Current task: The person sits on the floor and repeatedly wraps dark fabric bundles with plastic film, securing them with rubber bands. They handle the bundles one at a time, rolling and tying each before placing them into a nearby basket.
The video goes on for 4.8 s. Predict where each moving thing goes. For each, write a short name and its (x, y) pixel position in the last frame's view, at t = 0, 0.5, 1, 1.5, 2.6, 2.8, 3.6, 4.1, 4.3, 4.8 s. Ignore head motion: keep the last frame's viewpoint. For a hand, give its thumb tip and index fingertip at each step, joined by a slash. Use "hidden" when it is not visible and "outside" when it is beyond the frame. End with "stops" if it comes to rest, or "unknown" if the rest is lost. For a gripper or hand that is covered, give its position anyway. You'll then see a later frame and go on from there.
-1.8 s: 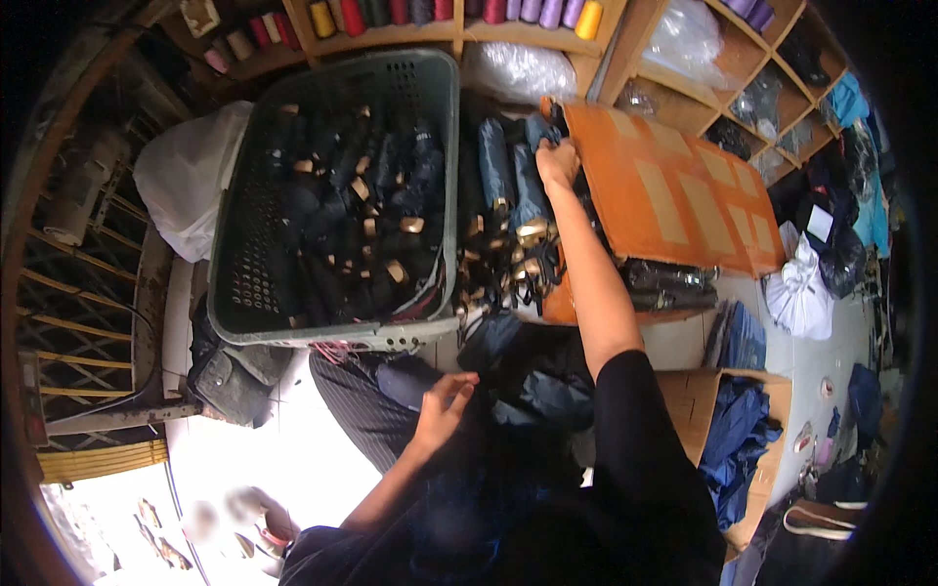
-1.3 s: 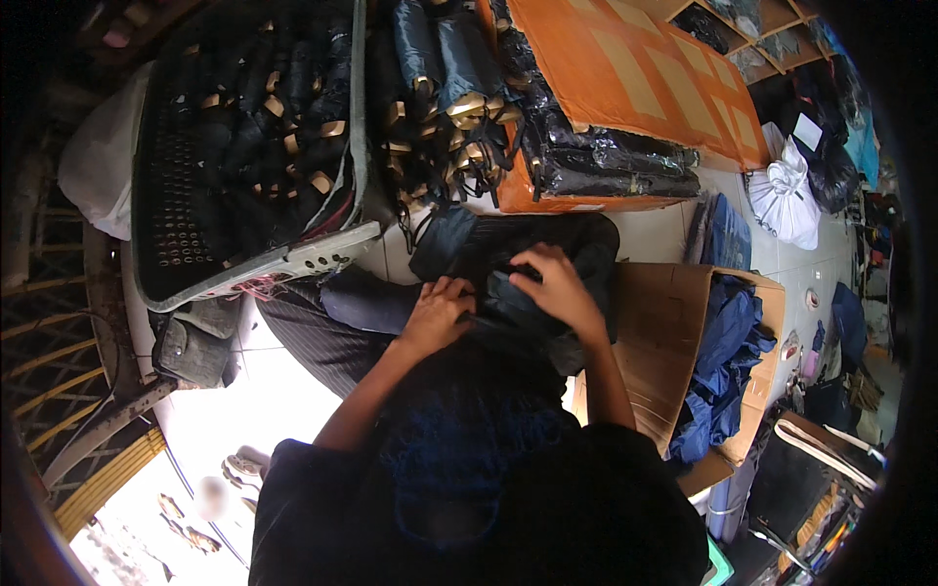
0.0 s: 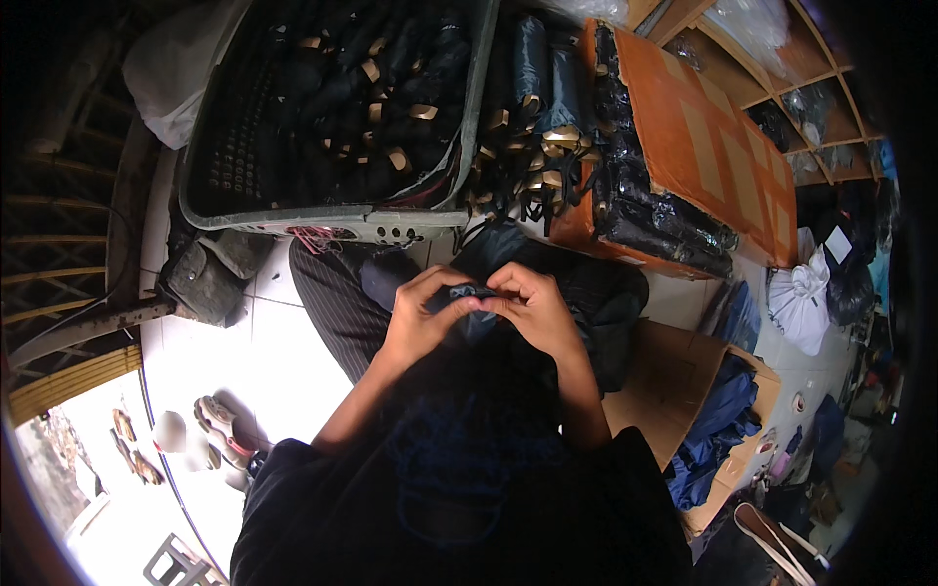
blue-grey umbrella sleeve: (473, 311) (468, 312) (472, 305) (472, 312) (502, 231) (503, 232) (548, 352) (526, 311) (523, 293) (517, 305)
dark folded umbrella with wooden handle: hidden hidden hidden hidden (291, 22) (299, 28) (544, 316) (567, 341) (577, 348) (535, 374)
left hand: (471, 301)/(467, 281) (457, 290)/(457, 272) (448, 283)/(446, 281) (453, 285)/(452, 285) (312, 40)/(280, 30) (317, 40)/(280, 40) (513, 331)/(587, 307) (511, 320)/(520, 293) (492, 295)/(491, 287) (494, 302)/(486, 300)
right hand: (482, 300)/(491, 290) (475, 301)/(484, 294) (469, 297)/(485, 290) (477, 286)/(489, 280) (521, 281)/(535, 230) (534, 274)/(544, 237) (585, 336)/(514, 314) (590, 336)/(546, 329) (601, 345)/(552, 332) (542, 381)/(518, 344)

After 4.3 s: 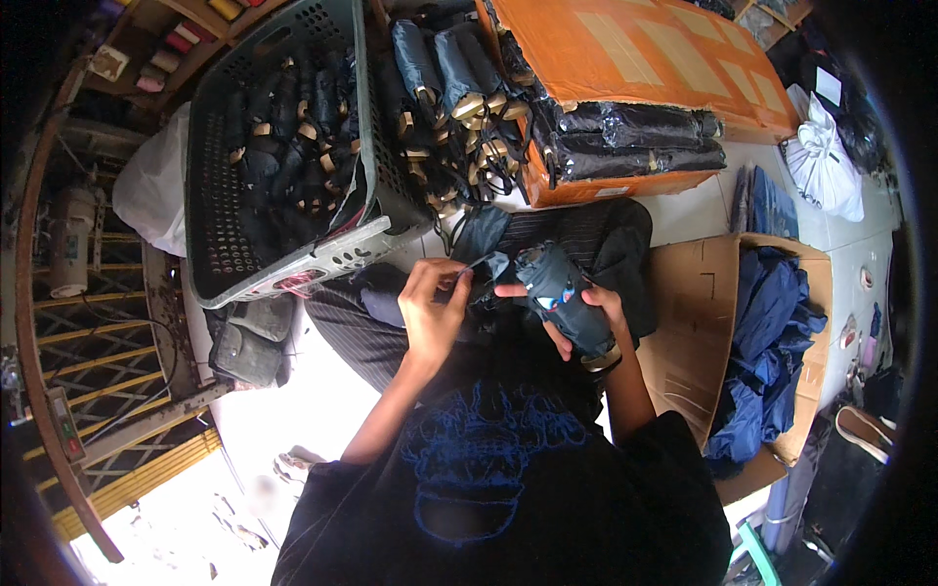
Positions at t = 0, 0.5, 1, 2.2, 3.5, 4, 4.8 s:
blue-grey umbrella sleeve: (491, 267) (497, 280) (481, 254) (472, 244) (464, 245) (483, 229) (476, 199)
dark folded umbrella with wooden handle: (567, 302) (538, 342) (534, 320) (540, 295) (551, 309) (549, 312) (534, 298)
left hand: (468, 279)/(463, 272) (479, 285)/(467, 286) (490, 304)/(481, 300) (504, 294)/(499, 284) (515, 318)/(502, 266) (509, 299)/(447, 258) (484, 288)/(480, 281)
right hand: (589, 290)/(539, 294) (542, 347)/(517, 318) (528, 335)/(521, 306) (533, 332)/(537, 257) (545, 359)/(533, 262) (537, 345)/(535, 263) (523, 330)/(534, 265)

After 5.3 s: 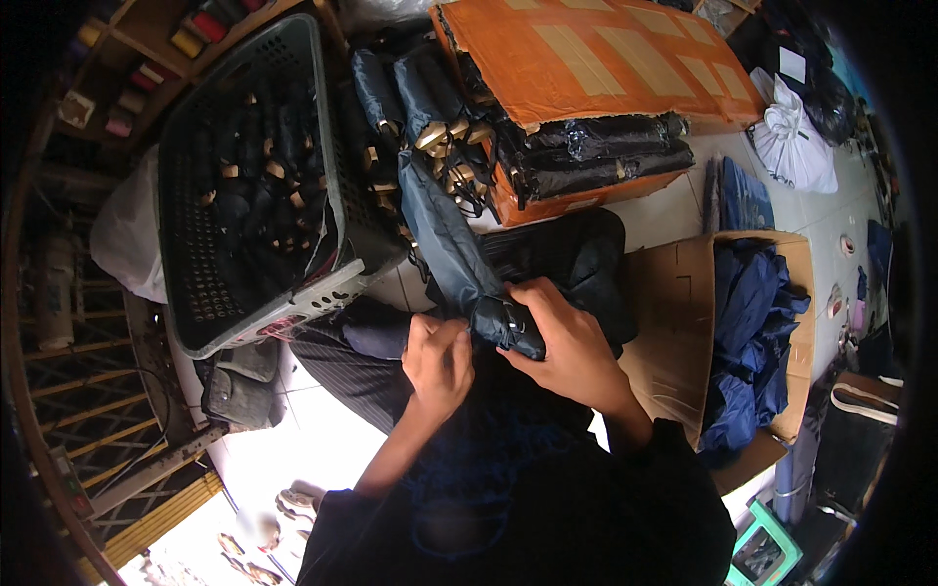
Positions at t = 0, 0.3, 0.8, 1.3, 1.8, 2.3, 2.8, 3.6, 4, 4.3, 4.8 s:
blue-grey umbrella sleeve: (443, 234) (462, 223) (457, 225) (432, 226) (433, 239) (438, 230) (467, 228) (415, 236) (413, 238) (403, 233) (416, 231)
dark folded umbrella with wooden handle: (510, 325) (517, 311) (525, 322) (508, 337) (499, 343) (502, 357) (514, 356) (484, 335) (499, 354) (490, 343) (491, 338)
left hand: (458, 323)/(456, 321) (479, 314)/(469, 293) (491, 323)/(475, 329) (448, 306)/(478, 264) (449, 327)/(461, 286) (465, 318)/(460, 284) (465, 332)/(454, 323) (438, 272)/(459, 268) (461, 308)/(474, 286) (451, 303)/(463, 273) (457, 317)/(463, 286)
right hand: (507, 349)/(514, 291) (513, 336)/(525, 283) (501, 344)/(515, 286) (491, 354)/(500, 284) (482, 371)/(484, 302) (487, 340)/(490, 288) (514, 309)/(491, 284) (487, 298)/(472, 291) (486, 330)/(477, 302) (473, 341)/(472, 312) (468, 349)/(475, 299)

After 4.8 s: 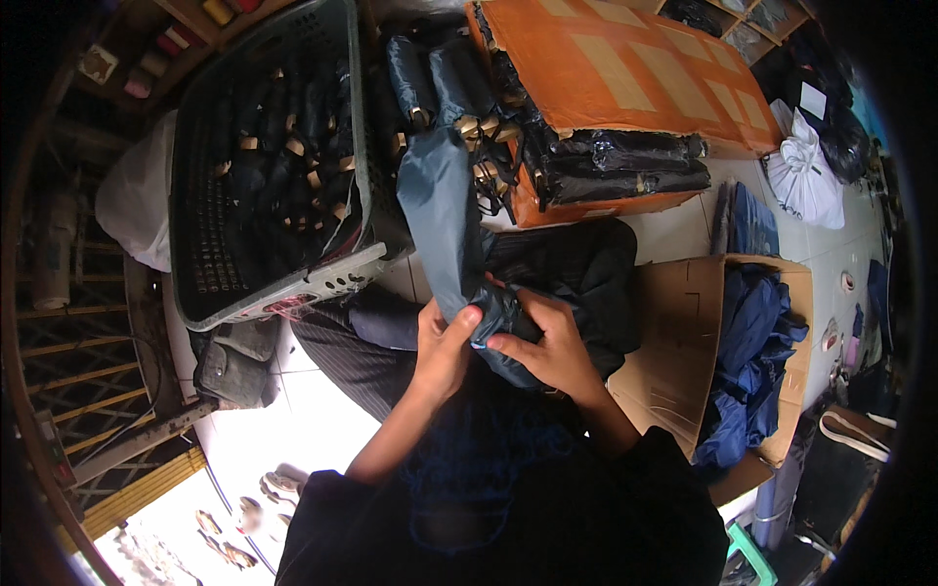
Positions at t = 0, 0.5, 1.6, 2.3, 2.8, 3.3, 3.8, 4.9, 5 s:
blue-grey umbrella sleeve: (443, 220) (479, 207) (492, 224) (407, 235) (423, 211) (415, 210) (409, 224) (453, 196) (421, 198)
dark folded umbrella with wooden handle: (507, 334) (506, 334) (526, 356) (489, 338) (493, 307) (489, 304) (486, 340) (486, 324) (482, 317)
left hand: (477, 310)/(482, 280) (461, 311)/(449, 269) (460, 330)/(449, 301) (461, 304)/(476, 271) (461, 299)/(451, 288) (435, 286)/(416, 250) (483, 301)/(476, 272) (501, 302)/(502, 265) (486, 292)/(492, 260)
right hand: (483, 344)/(494, 294) (487, 336)/(495, 287) (530, 320)/(512, 284) (480, 348)/(484, 301) (479, 328)/(491, 269) (475, 328)/(485, 274) (475, 342)/(476, 303) (457, 362)/(490, 277) (461, 363)/(508, 285)

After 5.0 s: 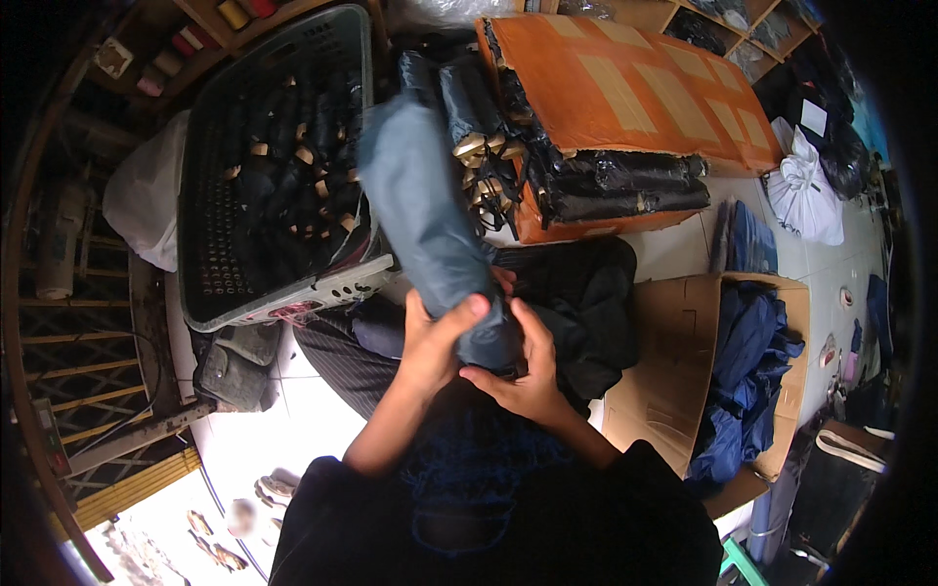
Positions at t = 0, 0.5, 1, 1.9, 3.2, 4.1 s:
blue-grey umbrella sleeve: (429, 212) (443, 217) (470, 207) (474, 238) (465, 223) (468, 231)
dark folded umbrella with wooden handle: (484, 330) (497, 320) (507, 310) (504, 322) (491, 313) (493, 304)
left hand: (489, 305)/(496, 274) (511, 298)/(506, 282) (477, 290)/(472, 285) (474, 310)/(478, 294) (471, 295)/(472, 293) (464, 284)/(464, 275)
right hand: (461, 373)/(510, 299) (482, 347)/(501, 289) (534, 303)/(516, 263) (514, 305)/(489, 306) (482, 293)/(475, 289) (492, 277)/(482, 280)

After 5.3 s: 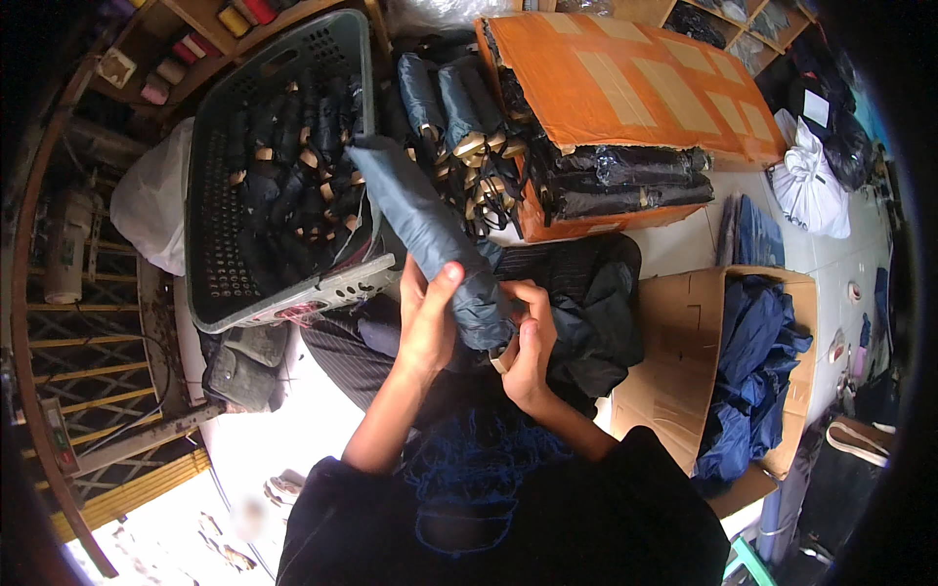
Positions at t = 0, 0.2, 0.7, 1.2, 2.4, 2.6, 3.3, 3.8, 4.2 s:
blue-grey umbrella sleeve: (428, 234) (415, 240) (461, 265) (481, 246) (474, 62) (470, 93) stops
dark folded umbrella with wooden handle: (476, 308) (473, 303) (478, 289) (491, 277) (475, 68) (470, 101) stops
dark blue umbrella sleeve: (488, 255) (488, 255) (488, 255) (488, 255) (488, 255) (488, 255) (459, 278) (443, 293) (433, 299)
left hand: (447, 262)/(447, 231) (455, 252)/(447, 233) (521, 320)/(512, 295) (478, 276)/(485, 268) (474, 310)/(487, 297) (504, 334)/(504, 302) (447, 331)/(447, 320) (452, 313)/(436, 298) (456, 321)/(453, 304)
right hand: (534, 318)/(503, 286) (537, 320)/(507, 300) (541, 309)/(523, 274) (534, 288)/(519, 274) (470, 75)/(468, 68) (490, 166)/(485, 154) (491, 267)/(498, 256) (485, 291)/(486, 287) (482, 323)/(479, 314)

